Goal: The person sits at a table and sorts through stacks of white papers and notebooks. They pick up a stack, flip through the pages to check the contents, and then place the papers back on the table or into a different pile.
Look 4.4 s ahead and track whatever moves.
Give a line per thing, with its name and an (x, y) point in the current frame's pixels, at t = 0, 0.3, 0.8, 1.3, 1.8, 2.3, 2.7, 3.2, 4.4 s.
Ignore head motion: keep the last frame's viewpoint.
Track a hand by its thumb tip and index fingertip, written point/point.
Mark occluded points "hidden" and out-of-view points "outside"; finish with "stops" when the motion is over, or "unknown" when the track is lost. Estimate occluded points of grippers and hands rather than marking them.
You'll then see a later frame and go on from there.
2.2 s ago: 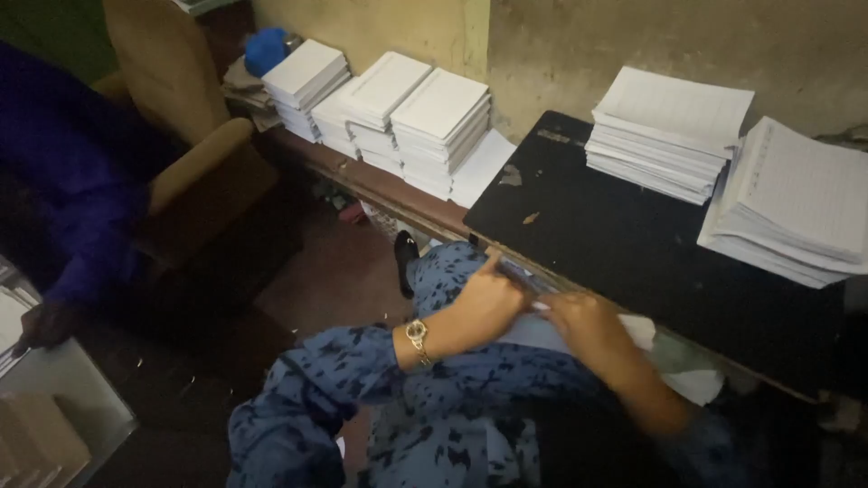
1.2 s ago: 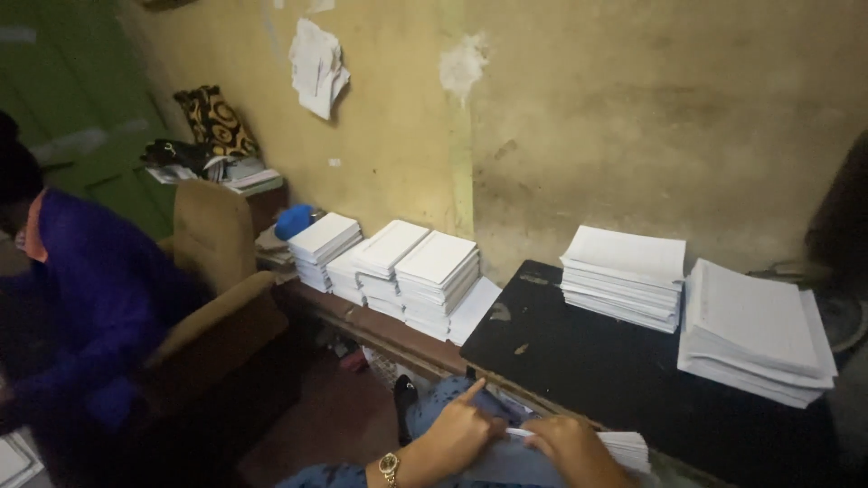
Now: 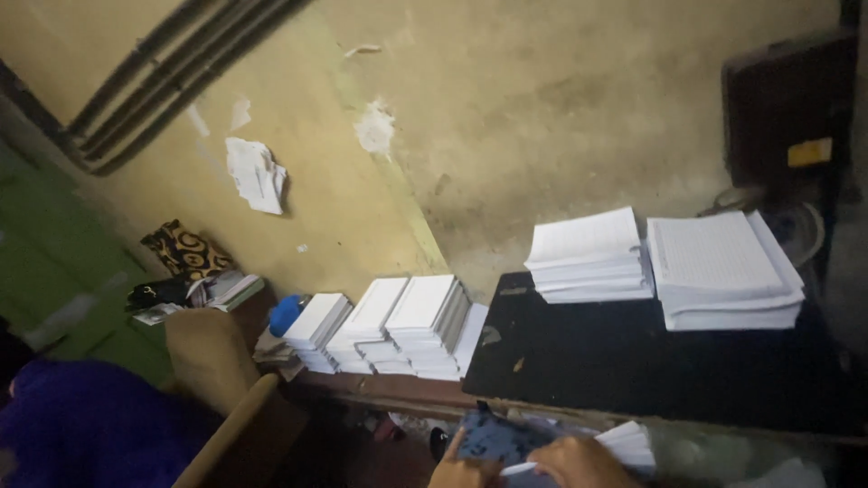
folded bundle of ruled sheets: (518, 474) (527, 479) (547, 479) (552, 469) (567, 472) (561, 481) (581, 485) (578, 486) (550, 453)
left hand: (499, 480)/(506, 454) (509, 482)/(515, 468) outside/(513, 473) (535, 481)/(546, 468) (536, 476)/(547, 467) (536, 487)/(552, 480) (542, 474)/(549, 473) (539, 466)/(544, 465) (488, 423)/(487, 433)
right hand: (537, 482)/(538, 484) (538, 471)/(530, 477) (577, 465)/(570, 468) (584, 460)/(571, 448) (604, 463)/(590, 456) (576, 487)/(583, 483) outside outside/(612, 474) (601, 413)/(595, 408)

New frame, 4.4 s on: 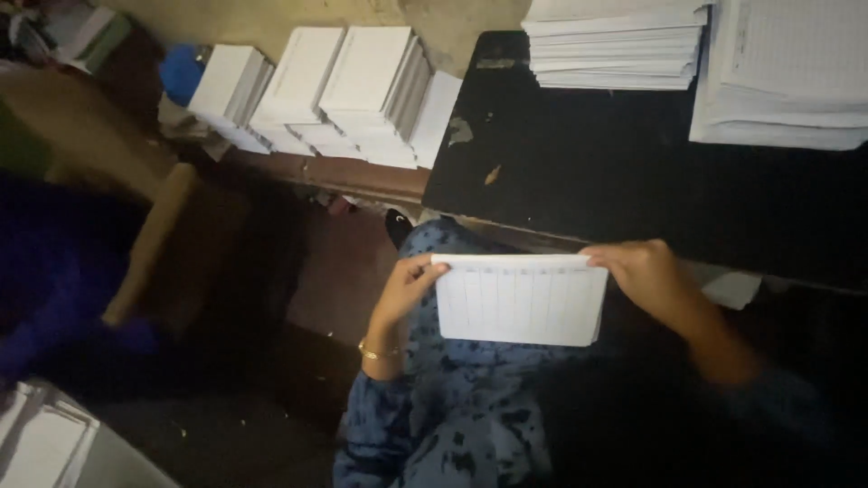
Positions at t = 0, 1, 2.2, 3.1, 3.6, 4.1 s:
folded bundle of ruled sheets: (521, 300) (507, 276) (572, 176) (573, 199) (588, 155) (596, 162)
left hand: (453, 266)/(451, 274) (423, 239)/(431, 240) (495, 183)/(484, 172) (505, 254)/(498, 234) (529, 172)/(515, 144) (529, 188)/(530, 177)
right hand: (588, 261)/(581, 254) (566, 292)/(567, 269) (635, 205)/(645, 213) (599, 245)/(615, 210) (631, 186)/(644, 169) (629, 194)/(638, 187)

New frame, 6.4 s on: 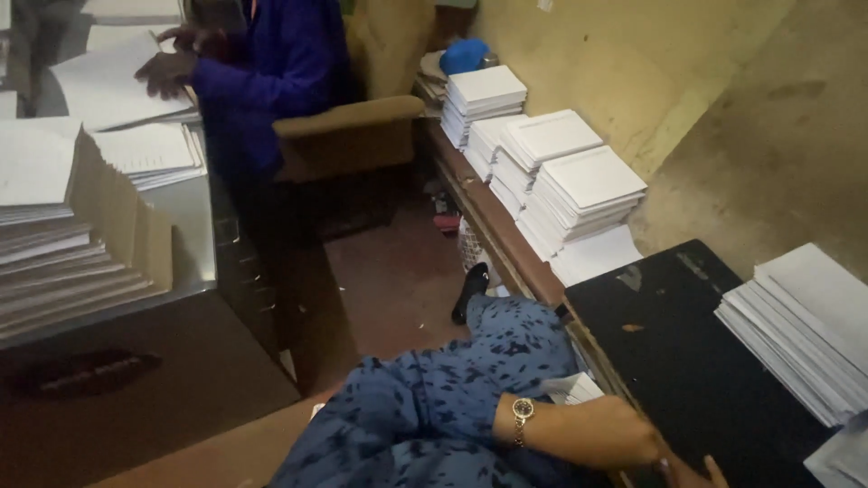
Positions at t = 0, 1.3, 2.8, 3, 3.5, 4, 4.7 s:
folded bundle of ruled sheets: (597, 413) (640, 458) (634, 463) (630, 472) (623, 482) (637, 448) (674, 388)
left hand: (641, 452)/(641, 456) (603, 429)/(603, 433) (581, 404)/(584, 411) (575, 411)/(575, 413) (585, 407)/(598, 411) (570, 404)/(579, 392) (601, 376)/(595, 358)
right hand: (653, 485)/(639, 453) outside outside/(654, 470) outside/(647, 473) outside/(644, 470) (696, 470)/(714, 441) (688, 443)/(727, 443)

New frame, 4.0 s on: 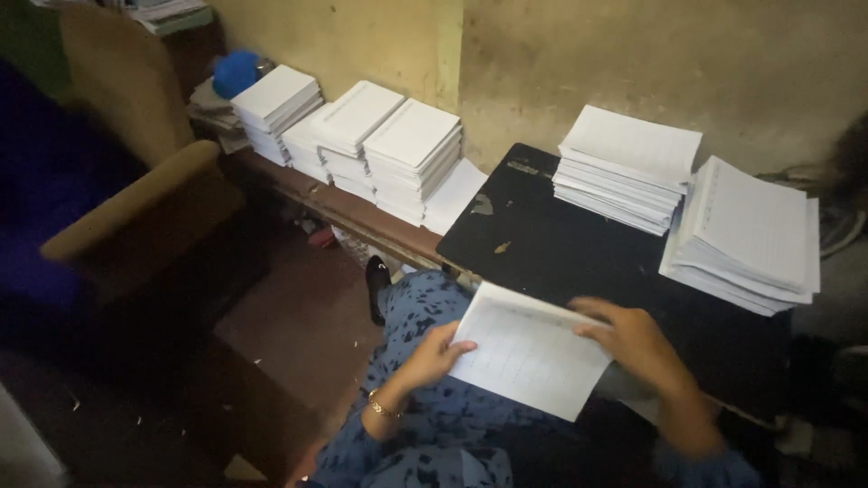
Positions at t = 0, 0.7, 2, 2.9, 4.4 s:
folded bundle of ruled sheets: (532, 350) (527, 290) (634, 139) stops
folded ruled paper section: (753, 220) (753, 220) (753, 220) (576, 279) (565, 287)
left hand: (477, 346)/(479, 331) (481, 309)/(474, 295) (523, 310)/(533, 313) (515, 302)/(510, 278) (538, 332)/(528, 296)
right hand: (581, 333)/(583, 301) (566, 317)/(593, 295) (646, 151)/(678, 161) (550, 323)/(549, 296) (614, 336)/(610, 339)

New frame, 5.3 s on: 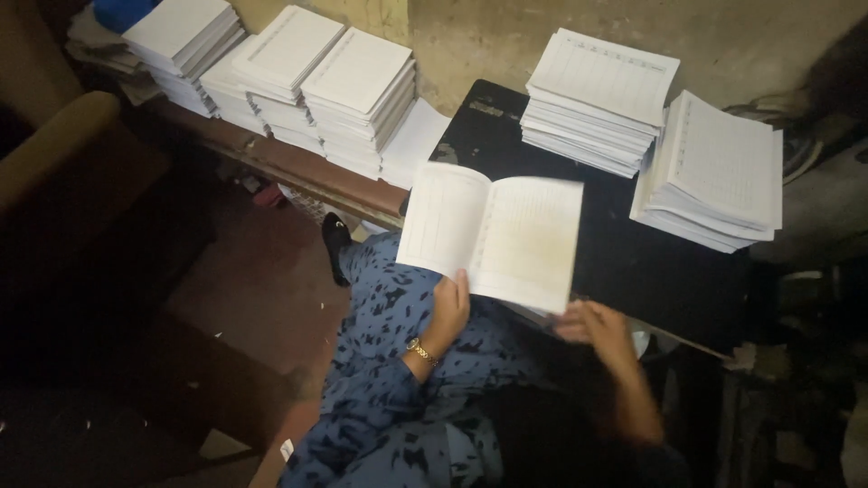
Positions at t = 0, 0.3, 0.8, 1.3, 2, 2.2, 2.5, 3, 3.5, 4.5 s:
folded ruled paper section: (488, 237) (520, 256) (516, 262) (503, 234) (494, 227) (498, 224) (499, 227) (523, 258) (512, 261) (505, 260)
folded ruled paper section: (723, 156) (723, 156) (692, 221) (546, 259) (535, 264) (537, 264) (536, 264) hidden hidden hidden
left hand: (462, 276)/(469, 282) (468, 276)/(470, 248) (468, 284)/(476, 273) (484, 295)/(479, 272) (477, 293)/(470, 271) (477, 294)/(472, 270) (479, 294)/(474, 269) (516, 328)/(508, 291) (500, 317)/(506, 310) (448, 299)/(463, 273)
right hand: (580, 303)/(575, 303) (674, 224)/(697, 205) (661, 251)/(651, 237) (513, 310)/(498, 297) (585, 317)/(587, 298) (585, 317)/(590, 296) (582, 318)/(593, 293) (563, 279)/(557, 263) (555, 285)/(533, 276) (538, 291)/(562, 261)

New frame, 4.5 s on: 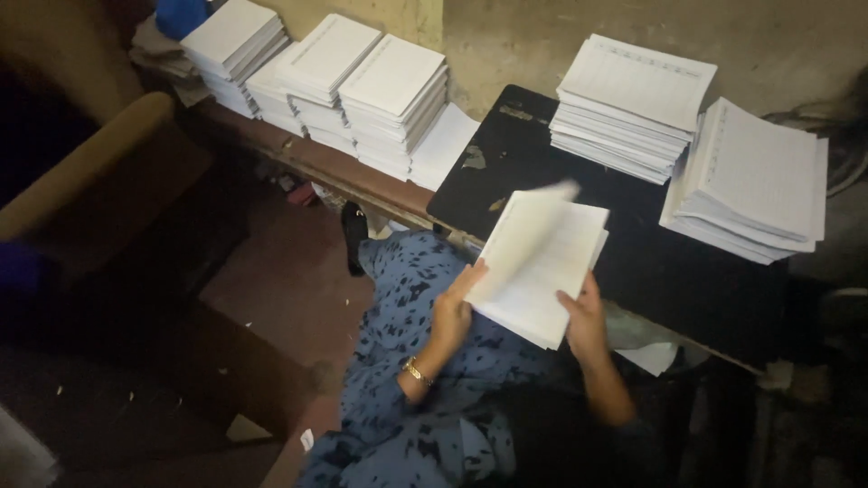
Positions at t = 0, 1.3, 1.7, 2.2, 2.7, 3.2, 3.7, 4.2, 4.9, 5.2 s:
folded ruled paper section: (529, 258) (492, 243) (503, 238) (503, 240) (508, 253) (506, 237) (497, 243) stops
folded ruled paper section: hidden (556, 247) (560, 255) (564, 258) (636, 264) (571, 266) (557, 256) stops
left hand: (470, 290)/(486, 266) (531, 302)/(534, 297) (533, 301)/(522, 293) (517, 290)/(505, 281) (489, 283)/(503, 260) (499, 309)/(514, 263) (556, 309)/(563, 308) (560, 308)/(554, 294) (557, 317)/(561, 299) (555, 324)/(559, 297)
right hand: (560, 290)/(586, 262) (600, 266)/(582, 255) (601, 272)/(588, 259) (571, 286)/(599, 255) (652, 296)/(676, 264) (588, 283)/(611, 260) (600, 268)/(585, 256) (613, 265)/(578, 256) (605, 274)/(579, 263) (608, 271)/(580, 260)

